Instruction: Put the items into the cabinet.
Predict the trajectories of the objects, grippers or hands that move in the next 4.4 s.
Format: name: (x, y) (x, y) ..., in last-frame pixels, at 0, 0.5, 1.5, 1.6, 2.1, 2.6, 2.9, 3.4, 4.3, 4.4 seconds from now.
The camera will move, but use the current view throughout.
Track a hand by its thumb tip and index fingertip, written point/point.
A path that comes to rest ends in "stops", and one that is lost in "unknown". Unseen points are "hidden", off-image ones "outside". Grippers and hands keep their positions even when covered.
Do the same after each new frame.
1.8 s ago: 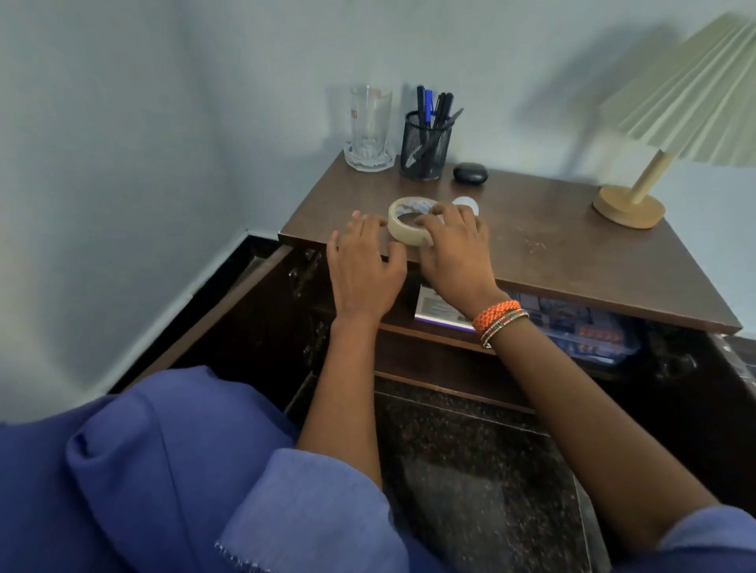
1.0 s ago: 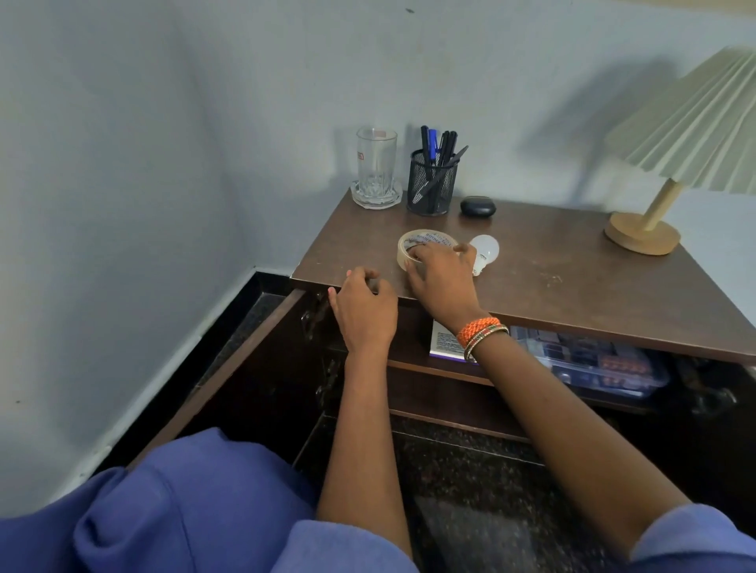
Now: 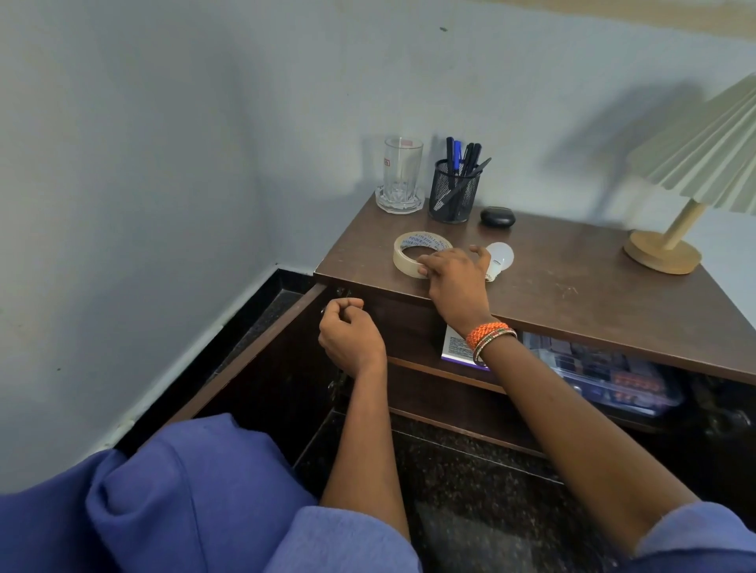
roll of masking tape: (422, 253) (403, 366) (407, 325) (408, 325) (409, 326) stops
white light bulb: (499, 259) (499, 259) (499, 259) (499, 259) (499, 259) (499, 259) (486, 253) (482, 257) (382, 361) (375, 356)
left hand: (348, 311)/(361, 300) (343, 354)/(355, 348) (384, 386)/(377, 356) (382, 384)/(378, 357) (371, 359)/(374, 337) (394, 298)/(410, 278) (413, 319)/(417, 264) (414, 320)/(419, 275) (345, 365)/(347, 361) (348, 369)/(350, 368)
right hand: (432, 267)/(418, 260) (422, 398)/(405, 385) (407, 347)/(400, 335) (409, 347)/(402, 336) (410, 350)/(405, 328) (478, 253)/(492, 233) (466, 252)/(506, 229) (473, 263)/(489, 238) (367, 360)/(387, 344) (363, 356)/(382, 341)

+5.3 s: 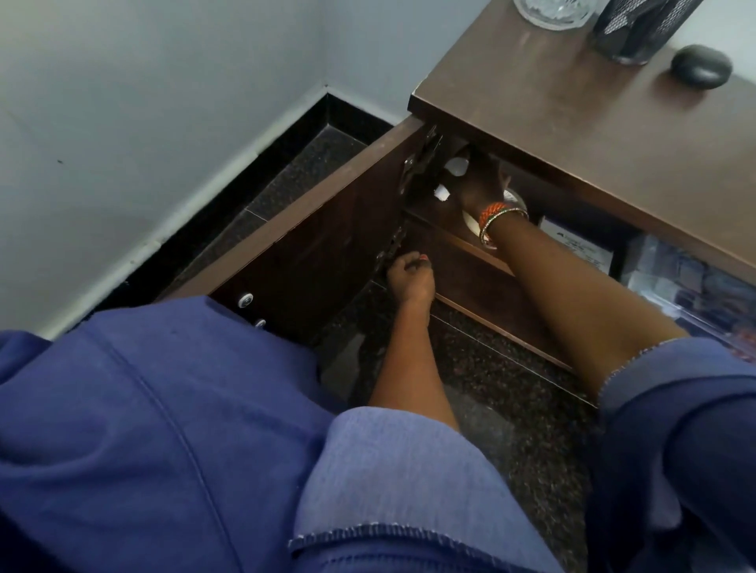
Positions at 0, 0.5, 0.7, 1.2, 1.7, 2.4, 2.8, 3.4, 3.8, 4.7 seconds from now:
left hand: (428, 264)/(423, 257) (422, 267)/(418, 257) (419, 267)/(416, 257) (416, 267)/(413, 258) (414, 268)/(412, 258) (411, 253)/(411, 240) (472, 203)/(477, 192) outside outside outside
right hand: (441, 169)/(458, 160) (437, 168)/(451, 161) (438, 168)/(447, 163) (437, 163)/(448, 161) (443, 157)/(461, 153) (467, 152)/(470, 155) (525, 201)/(518, 198) outside outside outside

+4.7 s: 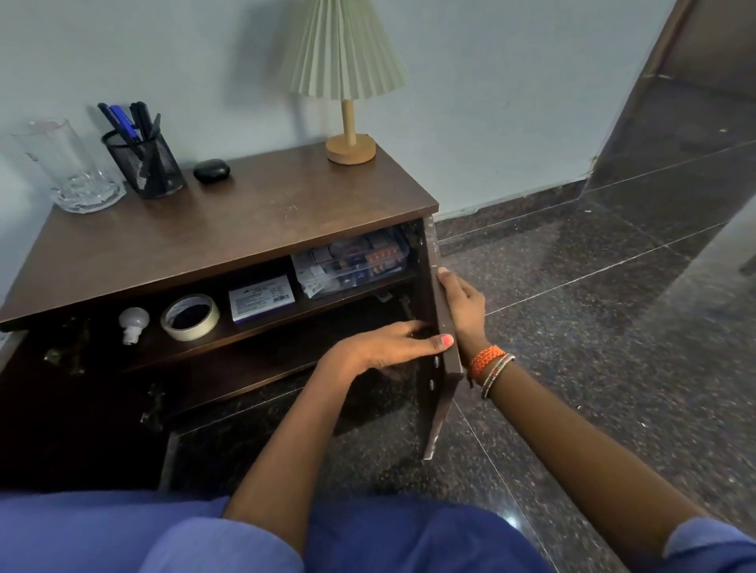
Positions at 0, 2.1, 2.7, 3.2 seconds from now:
brown wooden cabinet door: (438, 337) (316, 317) stops
brown wooden cabinet door: (65, 419) (64, 505) (119, 461) (205, 383)
left hand: (453, 339)/(434, 328) outside (52, 524)/(79, 527) (228, 384)/(235, 390)
right hand: (441, 274)/(429, 291) outside/(15, 400) outside/(41, 393) (204, 308)/(208, 315)

